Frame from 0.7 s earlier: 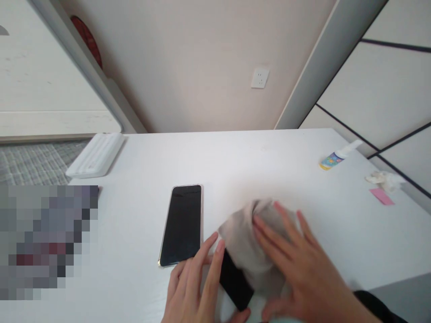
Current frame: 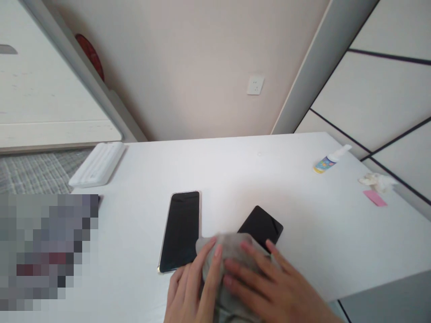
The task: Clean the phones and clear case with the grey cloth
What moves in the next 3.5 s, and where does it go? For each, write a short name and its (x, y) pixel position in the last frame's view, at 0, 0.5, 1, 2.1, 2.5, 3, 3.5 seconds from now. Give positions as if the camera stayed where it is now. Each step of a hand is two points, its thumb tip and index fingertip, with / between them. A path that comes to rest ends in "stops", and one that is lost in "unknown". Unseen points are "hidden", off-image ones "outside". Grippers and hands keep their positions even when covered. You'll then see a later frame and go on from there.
grey cloth: (232, 267) (243, 262) (259, 233) (232, 263) (253, 240) (250, 255) (271, 237)
black smartphone with squarer corners: (251, 251) (252, 250) (247, 265) (246, 251) (245, 267) (245, 266) (245, 253)
left hand: (234, 299)/(220, 249) (236, 300)/(216, 250) (234, 296)/(218, 261) (221, 290)/(219, 279) (229, 299)/(221, 270) (222, 293)/(209, 247) (226, 280)/(212, 248)
right hand: (248, 305)/(235, 255) (249, 300)/(240, 252) (254, 299)/(250, 237) (247, 300)/(236, 253) (250, 305)/(245, 242) outside/(242, 249) (259, 291)/(266, 230)

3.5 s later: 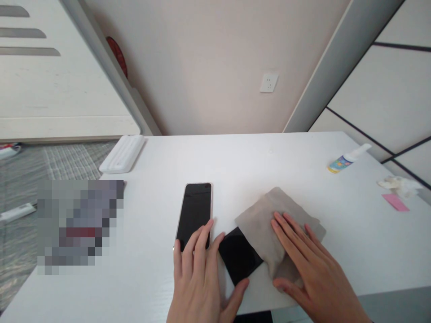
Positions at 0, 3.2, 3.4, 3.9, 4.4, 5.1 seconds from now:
grey cloth: (279, 231) (248, 261) (247, 260) (268, 228) (257, 265) (279, 216)
black smartphone with squarer corners: (253, 244) (257, 259) (258, 255) (260, 250) (260, 266) (261, 247)
left hand: (235, 267)/(222, 236) (224, 280)/(244, 268) (225, 286)/(245, 265) (217, 290)/(242, 258) (224, 292)/(242, 262) (222, 289)/(243, 260)
right hand: (266, 280)/(275, 224) (268, 273)/(247, 242) (250, 298)/(241, 258) (261, 306)/(267, 231) (259, 319)/(252, 252) (261, 298)/(270, 227)

